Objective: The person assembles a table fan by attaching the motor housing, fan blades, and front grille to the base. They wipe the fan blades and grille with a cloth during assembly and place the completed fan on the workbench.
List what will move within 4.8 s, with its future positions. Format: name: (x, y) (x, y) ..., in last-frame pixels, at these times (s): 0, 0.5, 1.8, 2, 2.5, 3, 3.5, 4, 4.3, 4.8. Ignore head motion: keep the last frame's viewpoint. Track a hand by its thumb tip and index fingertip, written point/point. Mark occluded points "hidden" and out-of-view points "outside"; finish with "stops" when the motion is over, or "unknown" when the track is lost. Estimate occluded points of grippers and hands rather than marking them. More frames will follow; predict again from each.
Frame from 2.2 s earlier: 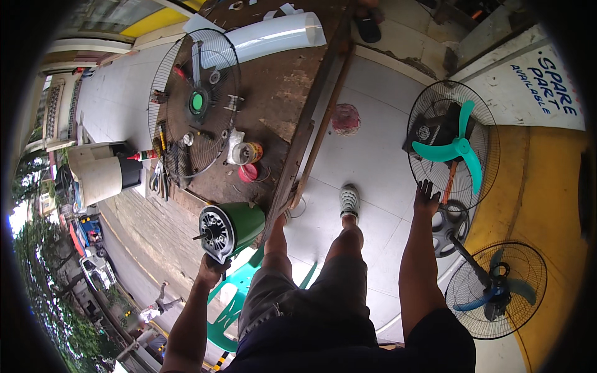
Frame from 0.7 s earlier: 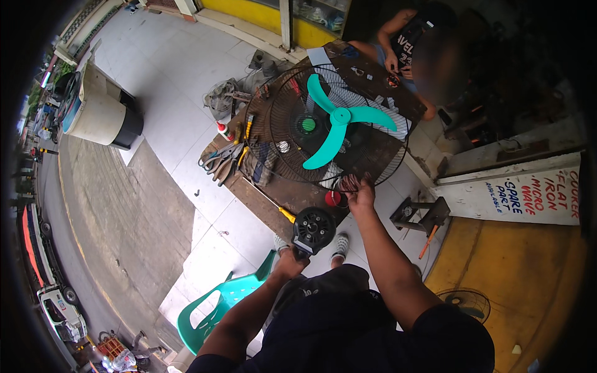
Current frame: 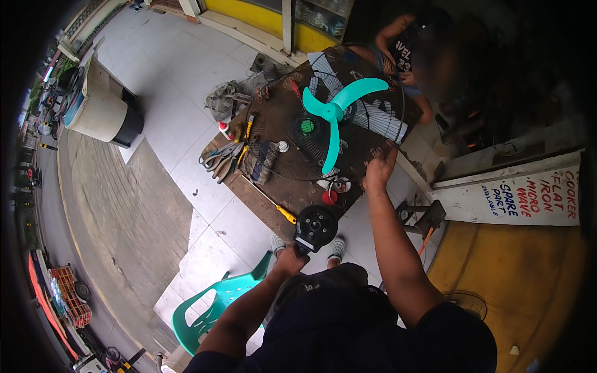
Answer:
black rear wire grille: (347, 110) (353, 100) (343, 175) (322, 198) (326, 225) (324, 234) (321, 235) stops
teal three-blade fan propeller: (332, 112) (319, 127) (281, 152) stops
left hand: (307, 257)/(302, 246) (306, 255)/(300, 245) (308, 255)/(307, 252) (309, 255)/(307, 249) (310, 258)/(307, 250) (310, 264)/(309, 256) (310, 266)/(308, 255) (312, 269)/(309, 253) stops
right hand: (377, 151)/(385, 141) (390, 139)/(399, 126) (412, 232)/(415, 212) (395, 246)/(394, 225) (390, 265)/(391, 246) (377, 281)/(382, 262) (373, 281)/(378, 263) (368, 284)/(375, 266) (371, 278)/(378, 259) (378, 271)/(382, 251)

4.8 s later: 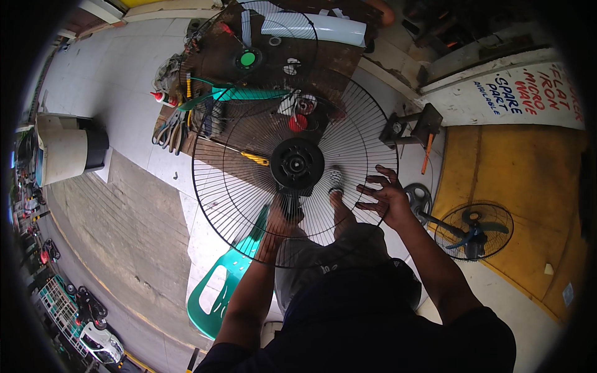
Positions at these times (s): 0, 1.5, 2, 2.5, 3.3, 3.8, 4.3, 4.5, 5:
teal three-blade fan propeller: (221, 93) (221, 93) (221, 68) outside (246, 55) (252, 61) (248, 58) (256, 65) (264, 54)
front wire grille with green badge: (247, 59) (247, 59) (247, 59) (247, 59) (246, 62) (253, 67) (251, 65) (258, 72) (268, 63)
left hand: (302, 213)/(291, 190) (252, 210)/(247, 193) (205, 56)/(200, 49) (150, 24)/(158, 29) (190, 97)/(192, 100) (204, 110)/(205, 103) (197, 72)/(189, 64) (203, 64)/(194, 56) (214, 43)/(215, 45)
right hand: (380, 194)/(377, 168) (298, 165)/(298, 156) (307, 177)/(306, 167) (306, 176)/(305, 167) (314, 179)/(312, 168) stops

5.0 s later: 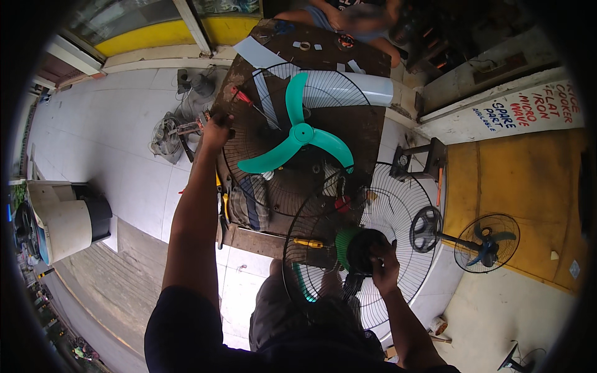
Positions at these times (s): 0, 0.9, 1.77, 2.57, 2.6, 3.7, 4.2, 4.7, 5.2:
black plastic grille lock nut: hidden hidden (215, 179) (342, 265) (342, 266) (362, 249) (368, 258) (363, 252) (360, 247)
left hand: (232, 116)/(231, 116) (252, 157)/(252, 141) (221, 181)/(217, 174) (345, 274)/(333, 261) (346, 273)/(334, 260) (361, 259)/(365, 233) (372, 264)/(382, 244) (364, 253)/(371, 235) (362, 255)/(360, 235)
right hand: (372, 258)/(371, 250) (371, 260)/(370, 253) (366, 255)/(365, 248) (351, 261)/(360, 241) (351, 261)/(361, 240) (348, 265)/(374, 227) stops

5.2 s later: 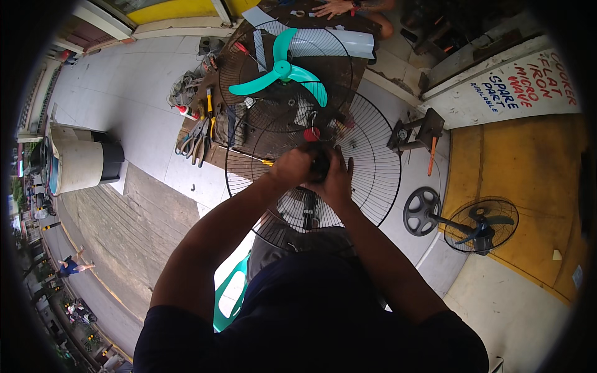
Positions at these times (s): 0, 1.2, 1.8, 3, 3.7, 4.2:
left hand: (318, 175)/(318, 154) (319, 174)/(325, 151) (322, 146)/(316, 144) (316, 146)/(320, 138) (320, 139)/(316, 138) (279, 124)/(281, 124)

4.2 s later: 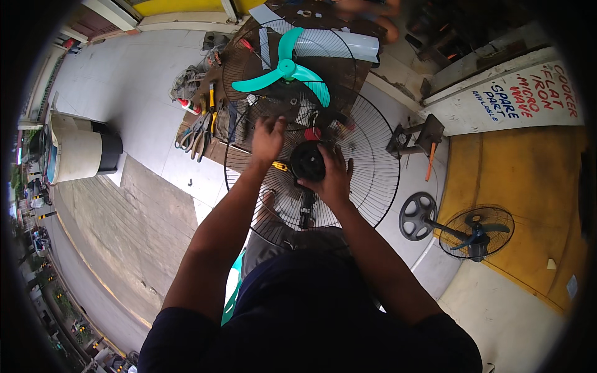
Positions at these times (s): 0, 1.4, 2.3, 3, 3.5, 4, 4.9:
teal three-blade fan propeller: (286, 68) (286, 68) (286, 68) (286, 68) (289, 70) (244, 48) (316, 151)
left hand: (281, 122)/(282, 122) (236, 151)/(242, 151) (236, 148)/(242, 149) (228, 142)/(230, 145) (290, 85)/(291, 58) (249, 68)/(242, 40) (301, 169)/(299, 141)
right hand: (300, 183)/(324, 147) (316, 176)/(312, 156) (314, 170)/(324, 155) (308, 170)/(320, 157) (307, 176)/(318, 157) (309, 175)/(324, 151) (321, 174)/(326, 151)

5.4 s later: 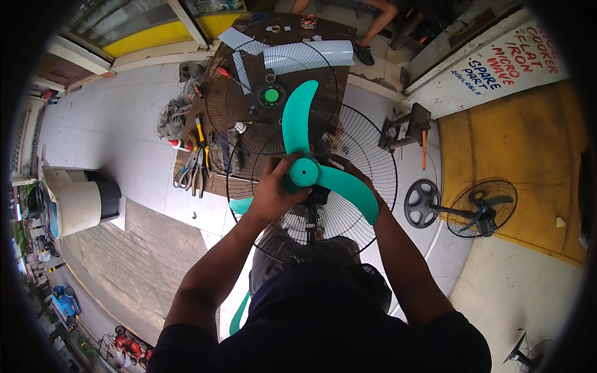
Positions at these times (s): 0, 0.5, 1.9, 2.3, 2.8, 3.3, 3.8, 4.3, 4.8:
teal three-blade fan propeller: (304, 173) (313, 176) (313, 179) (317, 185) (325, 190) (324, 189) (316, 181) stops
white blade cap nut: (240, 127) (240, 127) (240, 127) (240, 127) (240, 127) (218, 127) (272, 139) (324, 177) (323, 177)
left hand: (300, 190)/(293, 148) (326, 189)/(301, 165) (242, 109)/(239, 108) (211, 92)/(205, 91) (243, 140)/(232, 131) (224, 135)/(214, 130) (266, 158)/(267, 138) (315, 187)/(325, 168) (307, 188)/(315, 162)
right hand: (343, 171)/(330, 158) (321, 198)/(321, 181) (308, 193)/(316, 167) (312, 202)/(322, 176) (320, 206)/(329, 177) (320, 205)/(330, 176) (310, 199)/(322, 167) stops

